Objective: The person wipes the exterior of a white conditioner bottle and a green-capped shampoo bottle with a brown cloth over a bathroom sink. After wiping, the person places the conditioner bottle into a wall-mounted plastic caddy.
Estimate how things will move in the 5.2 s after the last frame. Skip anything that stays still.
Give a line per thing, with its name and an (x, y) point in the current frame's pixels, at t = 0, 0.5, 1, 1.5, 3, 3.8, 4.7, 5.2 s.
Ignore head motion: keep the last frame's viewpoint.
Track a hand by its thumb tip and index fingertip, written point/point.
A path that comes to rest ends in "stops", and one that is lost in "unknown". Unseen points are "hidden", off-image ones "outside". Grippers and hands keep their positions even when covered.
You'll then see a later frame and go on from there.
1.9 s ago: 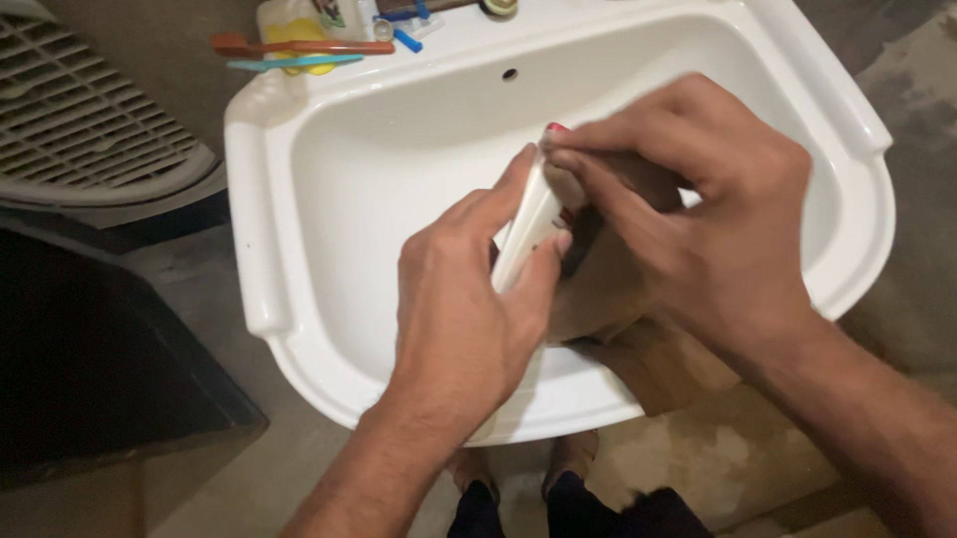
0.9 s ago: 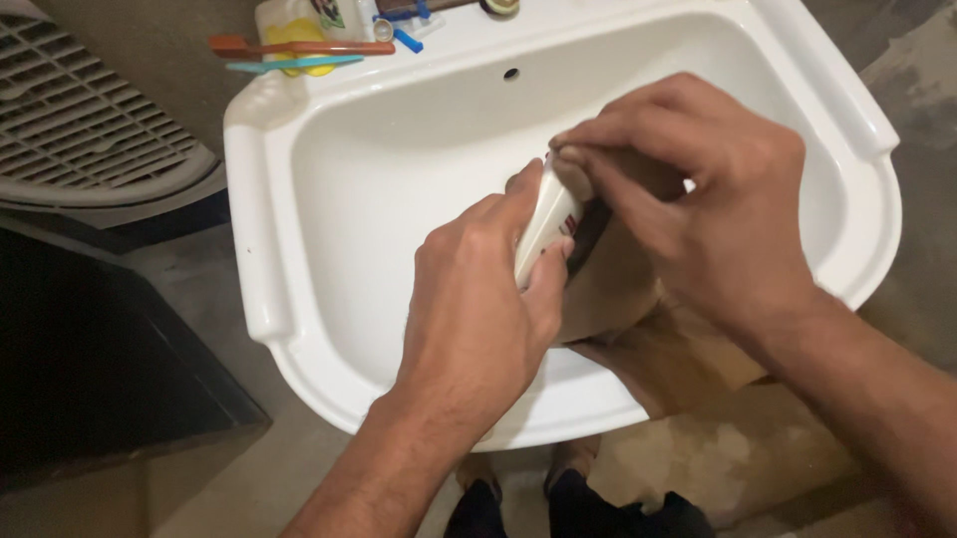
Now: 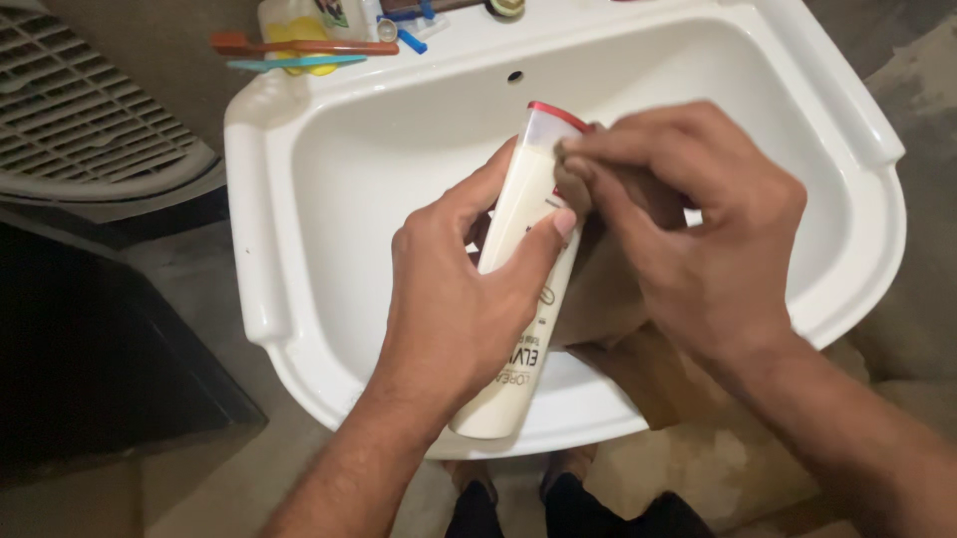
white conditioner bottle with red cap: (520, 269) (522, 272) (522, 279) (496, 290) (505, 323) (492, 318) (505, 305) (513, 315)
brown cloth: (613, 291) (625, 284) (621, 287) (595, 283) (598, 304) (586, 315) (605, 304) (612, 304)
left hand: (567, 219)/(539, 127) (545, 208)/(531, 157) (511, 200)/(546, 177) (515, 201)/(477, 150) (452, 187)/(564, 250) (433, 190)/(542, 247) (436, 181)/(563, 247) (450, 189)/(565, 261)
right hand: (582, 162)/(579, 131) (603, 139)/(602, 113) (606, 160)/(602, 131) (556, 143)/(550, 116) (546, 176)/(536, 146) (543, 207)/(526, 172) (566, 160)/(561, 133) (560, 156)/(553, 127)

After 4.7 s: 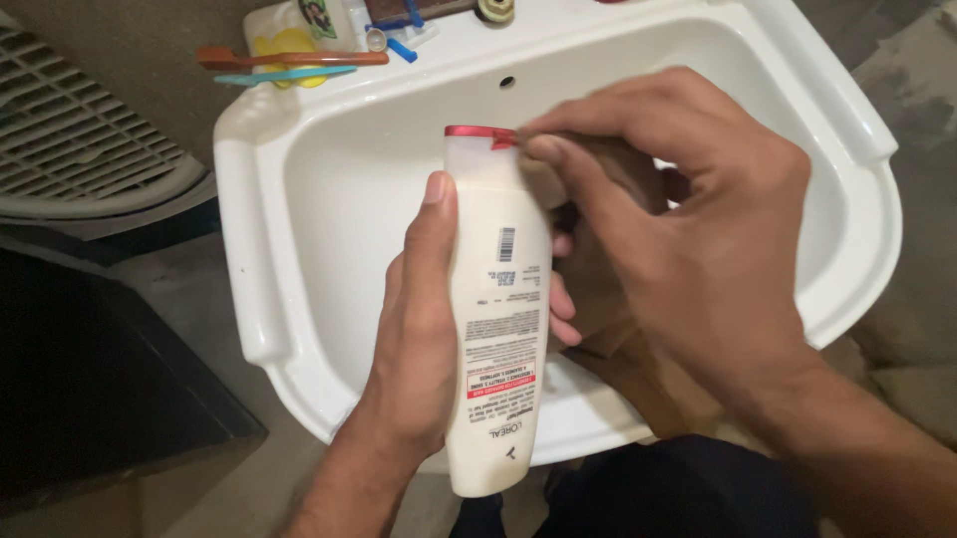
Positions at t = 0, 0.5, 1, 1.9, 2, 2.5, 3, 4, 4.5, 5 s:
white conditioner bottle with red cap: (499, 309) (508, 319) (513, 324) (505, 338) (501, 334) (485, 335) (490, 328) (493, 323) stops
brown cloth: (601, 306) (607, 307) (612, 311) (591, 317) (597, 315) (599, 304) (602, 304) (628, 297) (595, 310) (623, 290)
left hand: (427, 185)/(557, 249) (441, 193)/(560, 263) (450, 193)/(567, 259) (459, 205)/(559, 279) (451, 208)/(554, 275) (425, 204)/(547, 263) (434, 199)/(552, 268) (446, 194)/(557, 277) (445, 186)/(551, 242) (447, 181)/(550, 249)
right hand: (558, 162)/(552, 135) (552, 158)/(545, 129) (561, 179)/(555, 150) (545, 201)/(533, 167) (557, 195)/(543, 161) (570, 196)/(555, 166) (557, 179)/(546, 163) (585, 151)/(567, 158) (563, 187)/(549, 144) (638, 123)/(610, 80)

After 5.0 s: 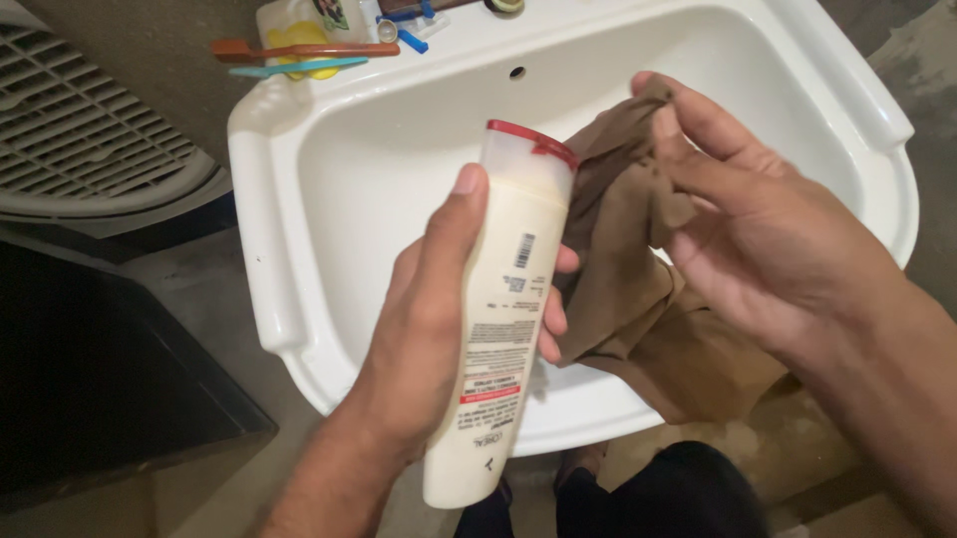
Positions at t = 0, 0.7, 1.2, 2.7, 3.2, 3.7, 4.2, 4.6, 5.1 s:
white conditioner bottle with red cap: (504, 312) (516, 312) (516, 319) (524, 316) (530, 331) (545, 341) (536, 334) (531, 330) (524, 314)
brown cloth: (636, 284) (630, 293) (637, 302) (640, 298) (606, 301) (616, 306) (646, 290) (623, 300) (604, 301)
left hand: (459, 175)/(561, 244) (485, 167)/(575, 229) (492, 179)/(571, 262) (475, 183)/(582, 261) (478, 197)/(578, 268) (503, 209)/(583, 281) (476, 197)/(597, 266) (486, 195)/(582, 271) (474, 191)/(570, 252)
right hand: (651, 115)/(622, 72) (581, 157)/(585, 133) (586, 159)/(588, 141) (597, 163)/(602, 134) (604, 191)/(568, 155) (586, 174)/(585, 160) (624, 156)/(636, 144) (593, 181)/(600, 166) (572, 182)/(557, 163)

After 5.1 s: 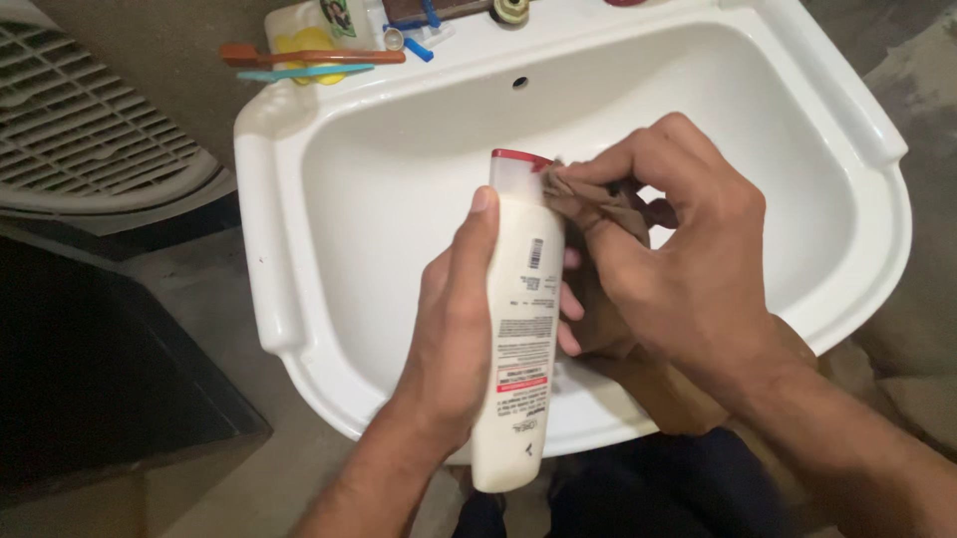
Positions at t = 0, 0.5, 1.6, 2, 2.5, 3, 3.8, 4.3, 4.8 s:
white conditioner bottle with red cap: (522, 318) (516, 282) (496, 281) (485, 281) (479, 290) (472, 289) (472, 257) (514, 248) (532, 280)
brown cloth: (601, 306) (594, 297) (577, 227) (541, 319) (586, 331) (574, 337) (616, 292) (600, 299) (617, 353)
left hand: (474, 197)/(567, 257) (461, 154)/(557, 220) (426, 159)/(536, 181) (452, 171)/(530, 196) (462, 182)/(530, 199) (470, 181)/(538, 185) (402, 151)/(515, 163) (460, 160)/(545, 191) (499, 196)/(548, 211)
right hand: (571, 189)/(555, 171) (588, 176)/(580, 150) (544, 203)/(514, 151) (478, 244)/(435, 198) (529, 292)/(499, 235) (482, 258)/(433, 221) (597, 163)/(588, 112) (549, 190)/(544, 133) (491, 171)/(474, 142)

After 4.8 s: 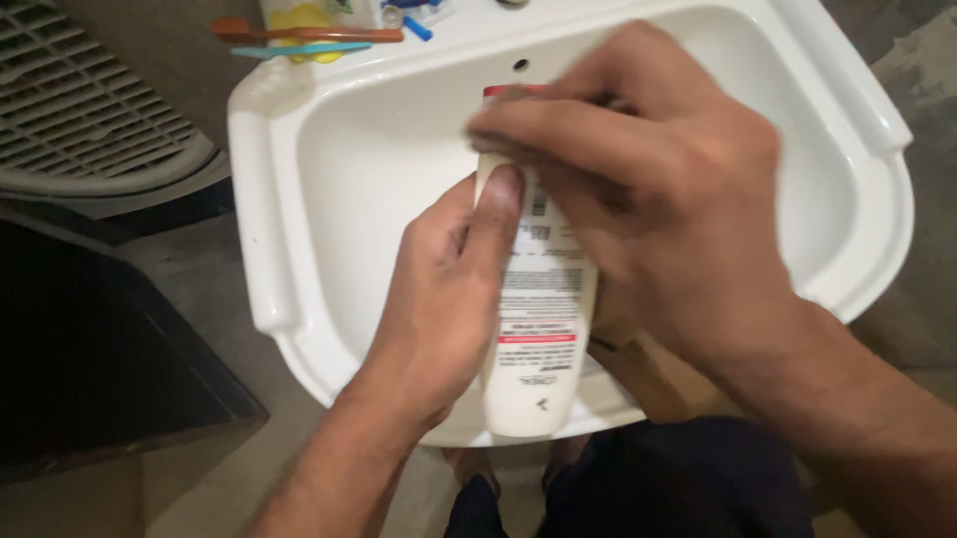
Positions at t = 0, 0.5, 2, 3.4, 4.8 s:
white conditioner bottle with red cap: (538, 263) (511, 266) (475, 302) (464, 338) (464, 341)
brown cloth: (628, 336) (634, 270) (573, 287) (582, 307) (587, 311)
left hand: (508, 173)/(556, 193) (461, 186)/(516, 171) (435, 173)/(505, 261) (467, 185)/(530, 229) (459, 184)/(510, 277)
right hand: (501, 145)/(485, 111) (605, 125)/(604, 79) (533, 161)/(521, 123) (557, 196)/(513, 153) (559, 196)/(509, 143)

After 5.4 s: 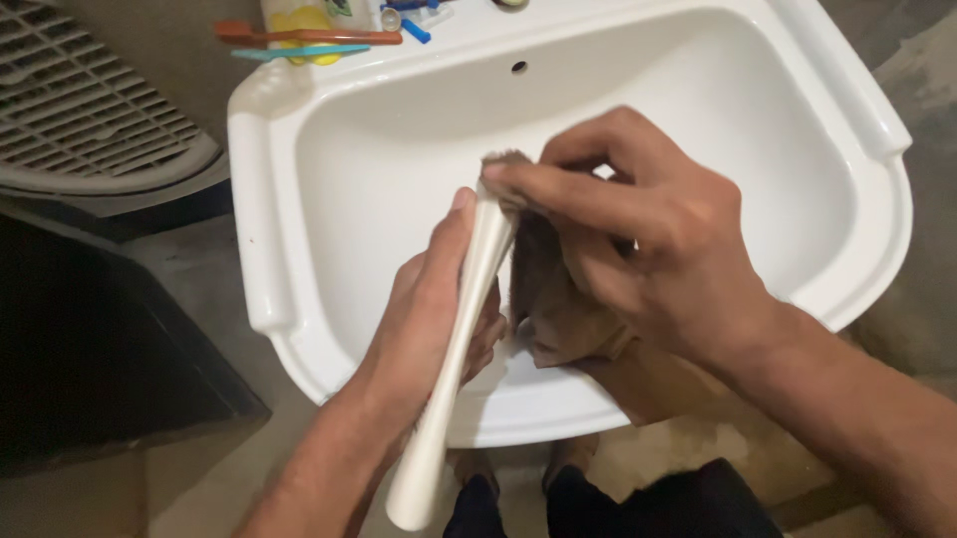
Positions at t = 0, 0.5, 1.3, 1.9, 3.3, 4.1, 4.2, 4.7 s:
white conditioner bottle with red cap: (453, 344) (461, 338) (479, 325) (463, 277) (486, 269) (470, 256) (477, 255) (480, 264)
brown cloth: (568, 306) (588, 307) (589, 304) (555, 329) (578, 300) (564, 322) (586, 307) (572, 320)
left hand: (455, 193)/(484, 298) (476, 169)/(499, 323) (425, 179)/(548, 224) (391, 157)/(506, 175) (427, 134)/(524, 141) (396, 126)/(494, 134) (405, 119)/(508, 144) (404, 143)/(511, 151)
right hand: (573, 222)/(511, 180) (575, 173)/(520, 125) (569, 211)/(538, 147) (532, 311)/(489, 266) (496, 184)/(494, 133) (477, 246)/(460, 195) (494, 187)/(492, 143) (493, 235)/(480, 199)

